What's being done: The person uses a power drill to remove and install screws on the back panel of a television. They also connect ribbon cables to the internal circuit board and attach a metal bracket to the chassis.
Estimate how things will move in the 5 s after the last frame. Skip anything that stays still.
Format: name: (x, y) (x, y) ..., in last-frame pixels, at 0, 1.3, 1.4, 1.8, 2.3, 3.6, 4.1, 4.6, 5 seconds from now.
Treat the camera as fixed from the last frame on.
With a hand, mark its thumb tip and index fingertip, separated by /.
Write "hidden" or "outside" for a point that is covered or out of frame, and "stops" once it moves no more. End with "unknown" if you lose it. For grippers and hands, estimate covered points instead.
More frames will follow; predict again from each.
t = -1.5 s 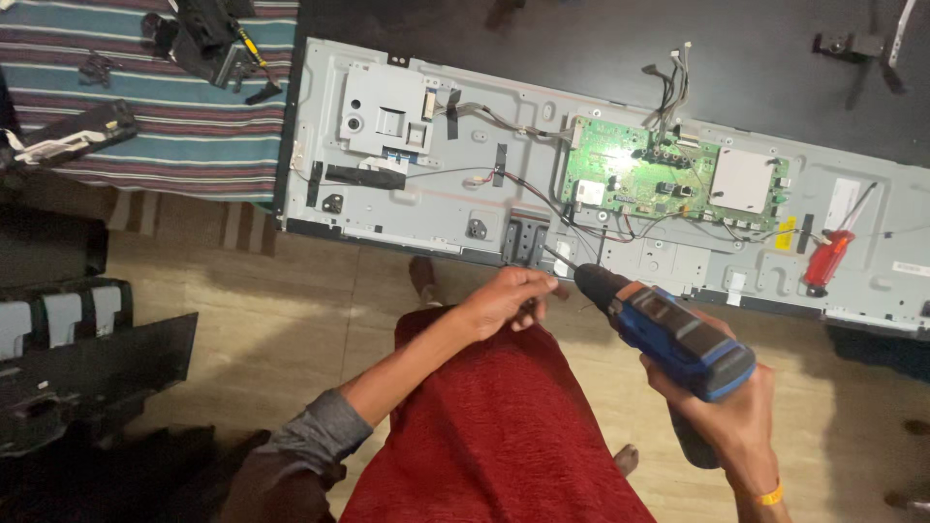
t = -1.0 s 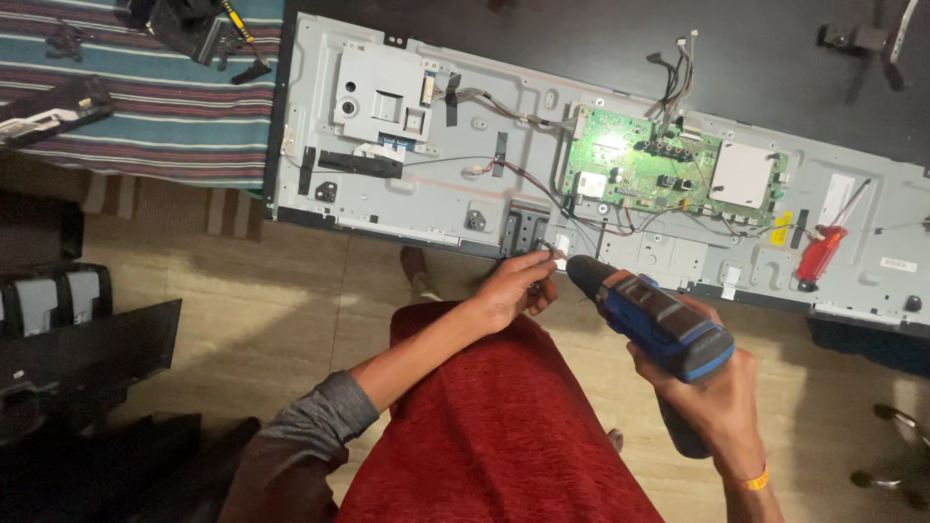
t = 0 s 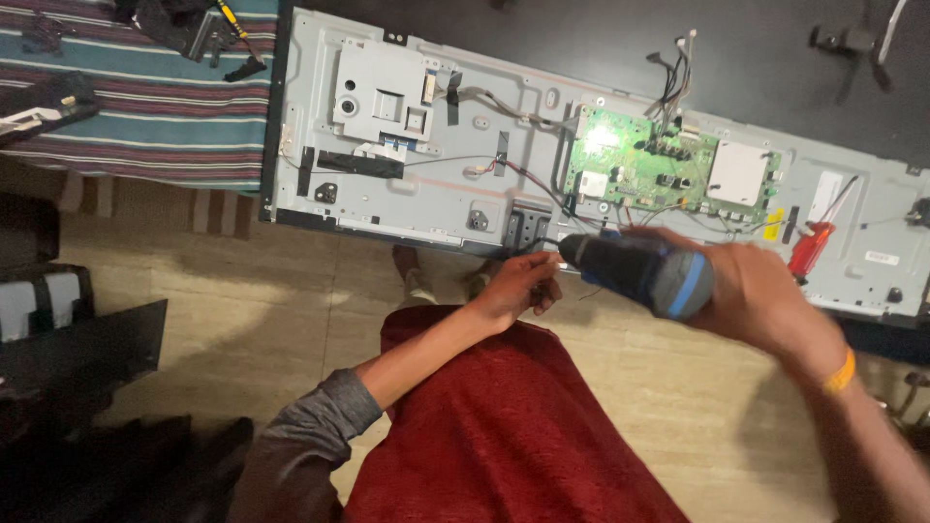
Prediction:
blue and black cordless drill: (642, 272) (655, 116) (625, 65) (610, 17) (624, 34) stops
black stand mounting bracket: (526, 230) (526, 230) (526, 230) (526, 230) (526, 221) (505, 225) (520, 220) (515, 221) (511, 212)
handful of small silver screws: hidden (479, 199) (472, 212) (432, 225) (469, 196) (437, 219) (441, 222) stops
left hand: (554, 264)/(566, 266) (478, 178)/(491, 173) (469, 187)/(485, 185) (422, 202)/(439, 200) (466, 168)/(483, 172) (432, 192)/(450, 196) (440, 196)/(456, 199) (440, 198)/(457, 202) (443, 204)/(453, 199)
right hand: (655, 311)/(638, 233) (638, 141)/(657, 74) (628, 80)/(620, 20) (620, 30)/outside (534, 265)/(499, 252) (517, 207)/(513, 177) (530, 202)/(527, 176) (527, 202)/(524, 173) (617, 109)/(630, 70)

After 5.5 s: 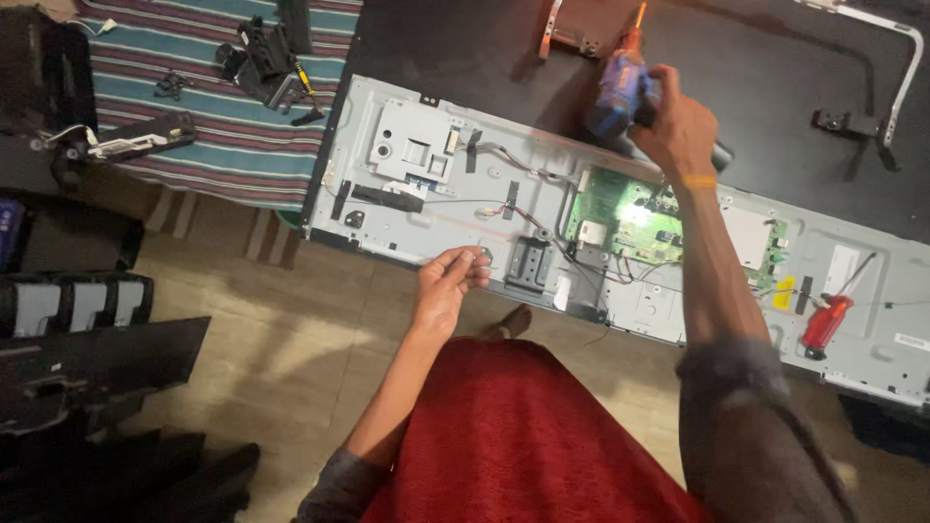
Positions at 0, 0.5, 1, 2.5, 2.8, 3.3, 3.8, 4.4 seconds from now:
blue and black cordless drill: (625, 99) (677, 358) (647, 384) (635, 330) (628, 279) (609, 266) (613, 363) (604, 358)
left hand: (468, 257)/(478, 256) (499, 230)/(510, 237) (504, 239)/(516, 247) (525, 285)/(538, 278) (525, 284)/(539, 278) (525, 285)/(533, 284) (478, 239)/(489, 246) (491, 230)/(500, 244)
right hand: (631, 132)/(654, 80) (652, 390)/(672, 355) (617, 418)/(633, 394) (626, 373)/(646, 349) (641, 333)/(647, 275) (634, 316)/(645, 265) (602, 400)/(635, 346) (586, 384)/(619, 326)

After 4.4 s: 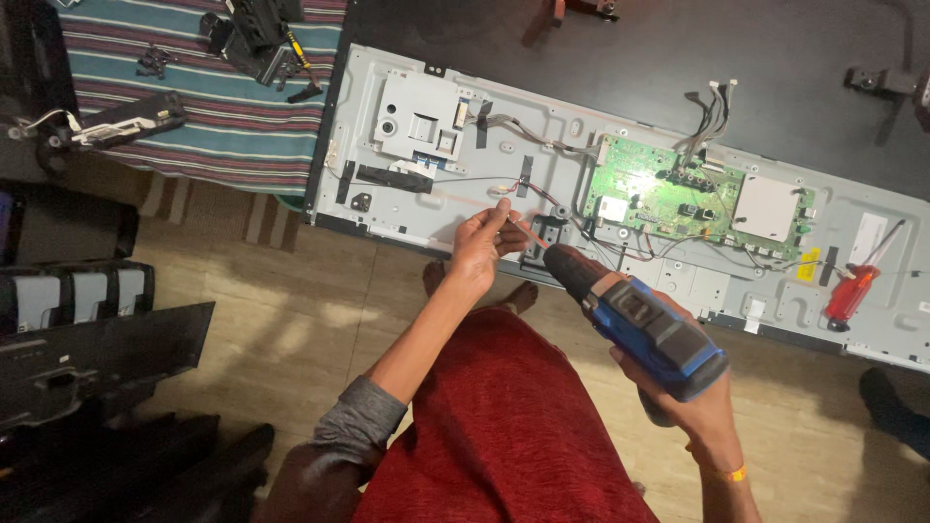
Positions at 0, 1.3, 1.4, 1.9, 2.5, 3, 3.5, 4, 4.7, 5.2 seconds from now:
blue and black cordless drill: (647, 331) (620, 270) (617, 259) (643, 261) (634, 308) (636, 312) (648, 286) (625, 273) (616, 207) (659, 258)
left hand: (502, 203)/(511, 218) (480, 217)/(492, 222) (477, 216)/(489, 216) (477, 208)/(487, 205) (495, 197)/(507, 200) (495, 199)/(516, 209) (480, 213)/(496, 218) (486, 226)/(495, 231) (467, 223)/(477, 223) (495, 212)/(506, 220)
right hand: (616, 357)/(647, 296) (616, 309)/(613, 238) (608, 299)/(602, 224) (622, 304)/(635, 242) (599, 336)/(630, 281) (603, 343)/(635, 287) (625, 319)/(652, 265) (638, 308)/(624, 227) (615, 250)/(627, 204) (637, 310)/(654, 230)

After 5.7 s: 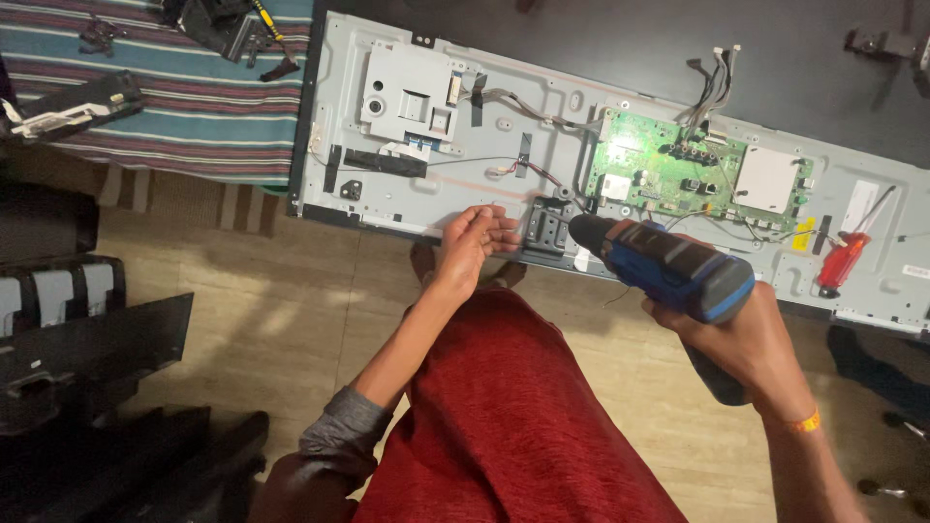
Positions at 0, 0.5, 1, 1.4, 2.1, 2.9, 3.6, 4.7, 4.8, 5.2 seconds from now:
blue and black cordless drill: (671, 270) (657, 239) (631, 195) (689, 289) (667, 338) (674, 355) (692, 345) (637, 297) (644, 319) (583, 315)
handful of small silver screws: hidden hidden hidden hidden hidden hidden hidden (439, 220) (402, 209) hidden
left hand: (485, 211)/(502, 214) (476, 217)/(491, 218) (487, 212)/(492, 213) (486, 198)/(497, 202) (519, 195)/(529, 204) (531, 202)/(540, 212) (491, 203)/(507, 207) (430, 193)/(451, 199) (391, 177)/(413, 194) (256, 46)/(263, 67)
right hand: (650, 313)/(667, 256) (645, 281)/(656, 230) (634, 246)/(650, 197) (645, 330)/(673, 253) (633, 362)/(666, 300) (641, 371)/(678, 314) (664, 375)/(696, 325) (665, 341)/(660, 252) (635, 344)/(647, 264) (545, 313)/(582, 254)

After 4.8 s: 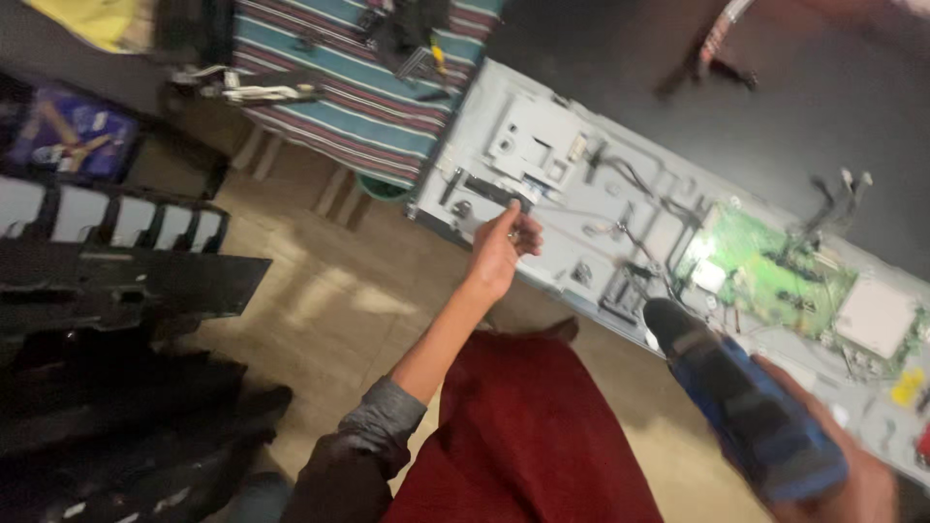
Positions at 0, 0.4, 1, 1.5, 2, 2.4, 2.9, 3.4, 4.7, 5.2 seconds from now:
blue and black cordless drill: (744, 414) (675, 389) (660, 388) (661, 401) (721, 470) outside outside outside outside outside
black stand mounting bracket: (404, 32) (404, 32) (404, 15) outside (699, 192) (822, 415) (836, 433) (853, 433) (816, 428) (816, 428)
left hand: (515, 204)/(529, 224) (435, 65)/(432, 83) (375, 1)/(369, 2) outside (685, 160)/(663, 165) (829, 394)/(816, 388) (862, 423)/(849, 414) (878, 425)/(872, 399) (842, 407)/(825, 421) (856, 419)/(833, 438)
right hand: (726, 437)/(763, 359) (636, 374)/(689, 329) (622, 379)/(668, 334) (621, 412)/(661, 367) (683, 483)/(738, 454) outside outside outside outside outside

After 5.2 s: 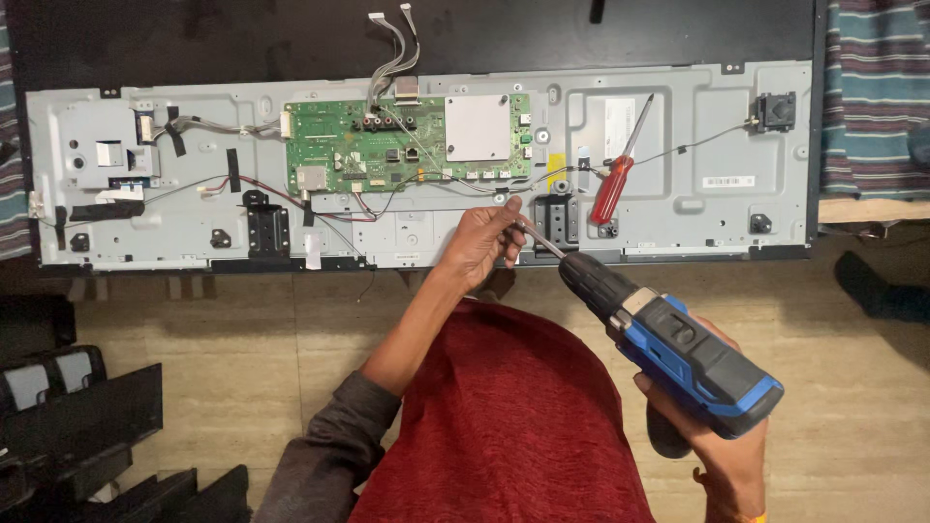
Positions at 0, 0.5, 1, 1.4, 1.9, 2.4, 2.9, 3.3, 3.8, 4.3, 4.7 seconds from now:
blue and black cordless drill: (686, 360) (677, 365) (701, 297) (690, 271) (676, 181) (679, 240) (674, 331) (666, 328) (672, 317) (671, 308) (641, 241)
left hand: (513, 201)/(525, 228) (527, 208)/(528, 239) (501, 219)/(516, 220) (484, 217)/(506, 230) (494, 231)/(509, 230) (489, 217)/(500, 212) (495, 206)/(511, 212) (497, 202)/(514, 208) (495, 197)/(521, 203) (470, 214)/(492, 217) (468, 219)/(482, 220)
right hand: (640, 384)/(682, 321) (649, 385)/(681, 319) (660, 335)/(694, 275) (664, 306)/(699, 246) (684, 232)/(706, 204) (670, 291)/(689, 209) (628, 356)/(663, 302) (623, 353)/(659, 291) (628, 345)/(662, 293) (639, 341)/(666, 291) (644, 274)/(640, 220)

